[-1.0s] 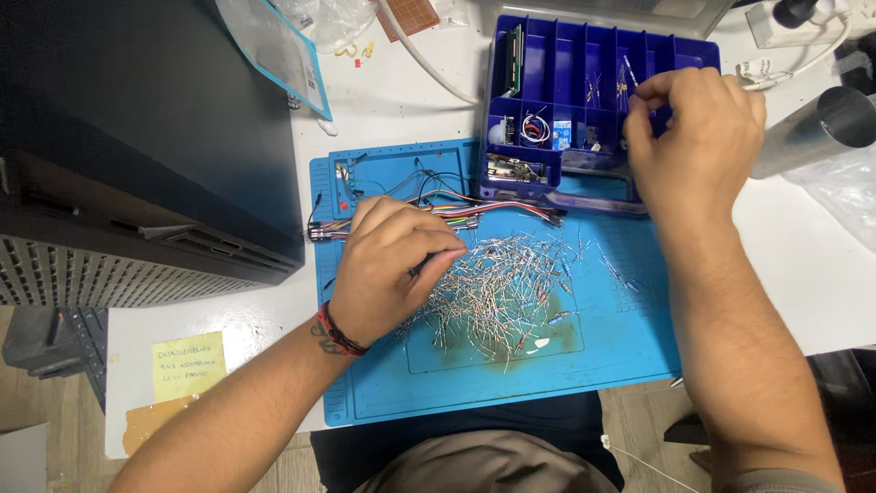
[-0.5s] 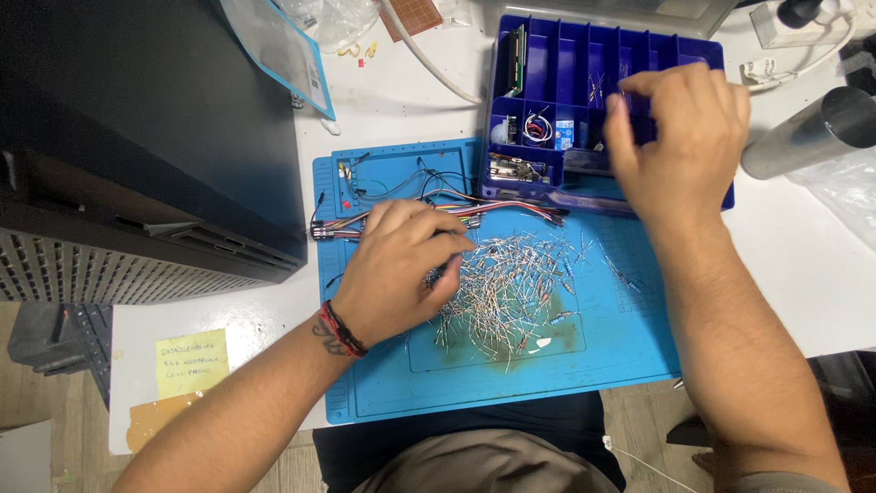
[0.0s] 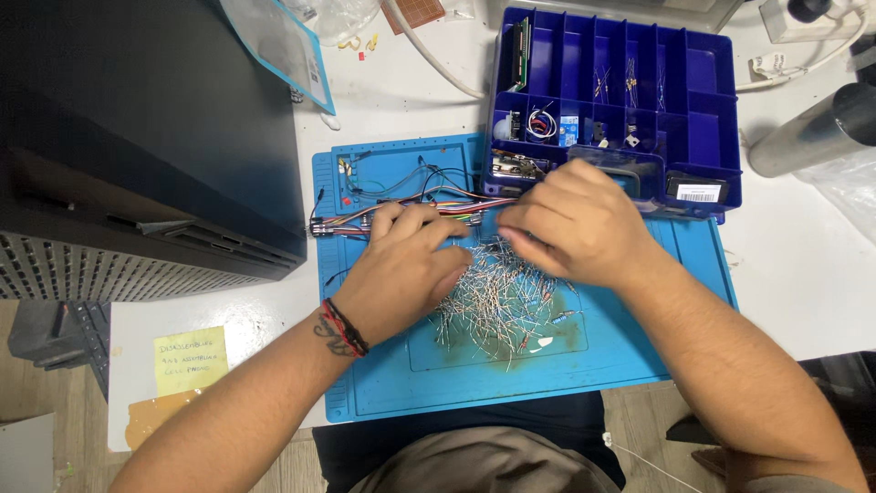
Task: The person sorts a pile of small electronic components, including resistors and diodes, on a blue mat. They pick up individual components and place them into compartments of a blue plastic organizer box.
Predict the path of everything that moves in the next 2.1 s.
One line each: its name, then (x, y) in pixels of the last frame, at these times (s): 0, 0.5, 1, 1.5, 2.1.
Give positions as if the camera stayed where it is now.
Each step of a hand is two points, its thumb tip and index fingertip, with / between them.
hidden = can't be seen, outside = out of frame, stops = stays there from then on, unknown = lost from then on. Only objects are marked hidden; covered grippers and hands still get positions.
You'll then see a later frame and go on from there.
left hand: (457, 270)/(457, 264) (467, 261)/(463, 260) (474, 261)/(469, 253) stops
right hand: (500, 225)/(506, 220) (473, 271)/(481, 259) (484, 262)/(486, 255) stops

